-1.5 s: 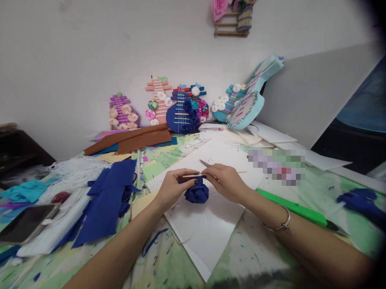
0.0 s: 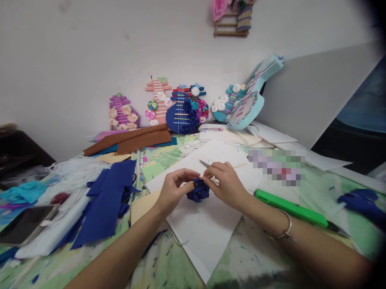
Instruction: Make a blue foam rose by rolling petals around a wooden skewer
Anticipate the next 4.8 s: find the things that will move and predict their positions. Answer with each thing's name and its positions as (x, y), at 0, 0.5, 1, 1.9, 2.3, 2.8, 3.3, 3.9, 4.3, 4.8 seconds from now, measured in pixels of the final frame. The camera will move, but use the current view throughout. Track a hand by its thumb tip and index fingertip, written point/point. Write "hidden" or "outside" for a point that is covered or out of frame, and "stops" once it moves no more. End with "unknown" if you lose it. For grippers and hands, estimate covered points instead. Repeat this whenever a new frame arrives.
blue foam rose: (198, 191) (199, 191) (197, 189) (197, 185) (198, 177) (197, 187) stops
wooden skewer: (210, 176) (212, 173) (210, 176) (209, 177) (210, 178) (209, 178) (209, 177) (202, 167) (204, 165) (204, 164)
left hand: (198, 182)/(199, 177) (200, 182)/(197, 177) (198, 181)/(195, 176) (194, 183)/(198, 179) (194, 181)/(199, 180) (194, 183)/(200, 178) (194, 184)/(199, 176) (193, 179)/(190, 173) stops

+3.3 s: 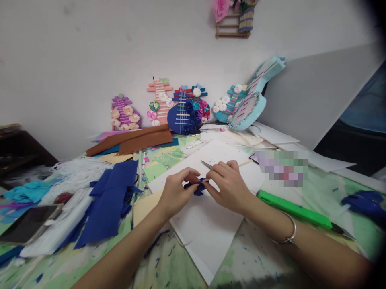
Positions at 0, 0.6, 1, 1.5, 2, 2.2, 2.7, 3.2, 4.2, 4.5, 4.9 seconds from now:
wooden skewer: (211, 178) (205, 168) (206, 166) (206, 165) (208, 167) (208, 166) (206, 165) (197, 161) (195, 161) stops
left hand: (197, 185)/(201, 177) (196, 180)/(193, 173) (198, 181)/(191, 175) (197, 181)/(192, 174) (198, 183)/(193, 176) (199, 183)/(193, 176) (199, 181)/(191, 173) (194, 176)/(185, 172) (194, 177)/(187, 174) stops
right hand: (206, 180)/(209, 181) (208, 179)/(203, 179) (204, 181)/(204, 180) (201, 180)/(203, 179) (200, 182)/(202, 183) (201, 183)/(204, 184) (203, 179)/(205, 179) (197, 189)/(197, 185) (199, 186)/(197, 184) stops

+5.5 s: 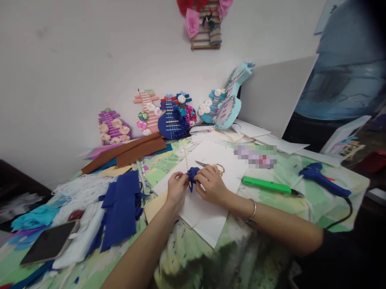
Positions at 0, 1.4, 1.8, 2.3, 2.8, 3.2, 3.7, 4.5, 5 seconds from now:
blue foam rose: (193, 176) (203, 188) (201, 187) (203, 173) (201, 175) (201, 173) stops
wooden skewer: (187, 163) (209, 165) (210, 166) (211, 156) (213, 160) stops
left hand: (191, 174)/(183, 174) (201, 181)/(190, 177) (198, 178)/(189, 176) (202, 168)/(193, 166) (198, 170)/(191, 170) (197, 168)/(191, 168) (194, 171)/(190, 166) (193, 166)/(191, 165) (195, 170)/(191, 165)
right hand: (197, 181)/(195, 180) (198, 175)/(200, 178) (199, 174)/(198, 178) (202, 166)/(199, 166) (201, 167)/(197, 170) (202, 165)/(199, 169) (203, 164)/(200, 167) stops

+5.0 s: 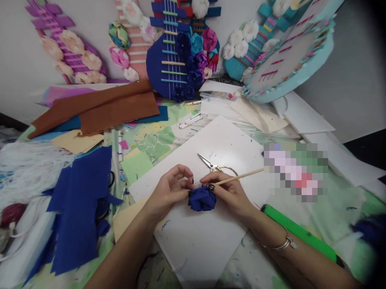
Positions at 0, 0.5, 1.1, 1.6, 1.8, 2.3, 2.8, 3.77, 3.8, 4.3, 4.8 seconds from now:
blue foam rose: (202, 199) (204, 200) (204, 201) (203, 202) (203, 202) (203, 203) (203, 203) (203, 200) (203, 200) (190, 185) (193, 192)
wooden skewer: (230, 179) (231, 180) (231, 180) (231, 183) (231, 185) (230, 186) (230, 187) (228, 186) (228, 186) (220, 174) (212, 185)
left hand: (194, 192)/(190, 177) (198, 195)/(192, 180) (198, 195)/(193, 182) (198, 195)/(193, 183) (198, 195)/(194, 184) (197, 196)/(194, 185) (197, 196)/(193, 185) (195, 194)/(194, 182) (195, 194)/(194, 182) (184, 177)/(180, 169) (192, 183)/(187, 168)
right hand: (210, 186)/(203, 181) (210, 186)/(203, 184) (212, 188)/(203, 185) (212, 189)/(203, 188) (211, 190)/(203, 189) (211, 192)/(203, 191) (210, 194)/(204, 186) (211, 192)/(205, 183) (211, 192)/(205, 183) (236, 167)/(221, 184) (213, 188)/(203, 180)

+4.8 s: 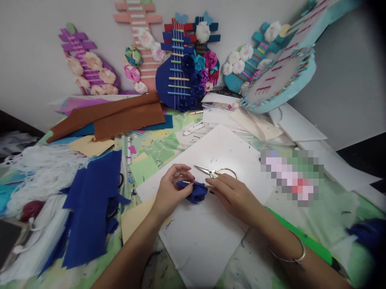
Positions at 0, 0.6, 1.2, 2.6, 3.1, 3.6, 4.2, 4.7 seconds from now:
blue foam rose: (195, 192) (208, 209) (214, 221) (222, 233) (201, 200) (206, 188) (210, 205) (210, 202)
wooden skewer: (212, 186) (222, 189) (210, 194) (208, 205) (206, 190) (213, 180) (220, 182) (218, 183)
left hand: (194, 184)/(190, 170) (206, 200)/(202, 170) (211, 215)/(216, 176) (215, 222)/(217, 179) (203, 190)/(196, 169) (198, 182)/(194, 173) (210, 196)/(208, 186) (210, 198)/(207, 182)
right hand: (214, 189)/(204, 182) (221, 188)/(215, 186) (212, 205)/(203, 203) (213, 213)/(210, 215) (205, 210)/(205, 196) (212, 195)/(210, 184) (212, 194)/(213, 192) (214, 192)/(215, 192)

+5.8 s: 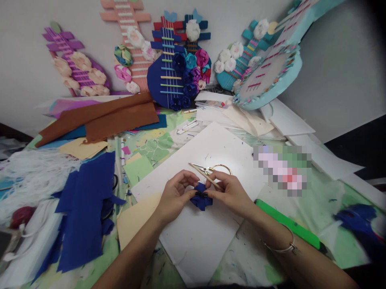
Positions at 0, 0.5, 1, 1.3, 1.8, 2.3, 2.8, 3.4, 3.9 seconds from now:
left hand: (200, 191)/(196, 182) (200, 191)/(199, 181) (202, 191)/(197, 176) (200, 189)/(195, 174) (198, 193)/(194, 176) (198, 188)/(192, 175) (199, 187)/(199, 183) stops
right hand: (205, 191)/(208, 190) (205, 193)/(209, 190) (205, 191)/(209, 189) (207, 188)/(210, 188) (208, 197)/(208, 193) (209, 191)/(211, 191) (208, 184)/(205, 187) stops

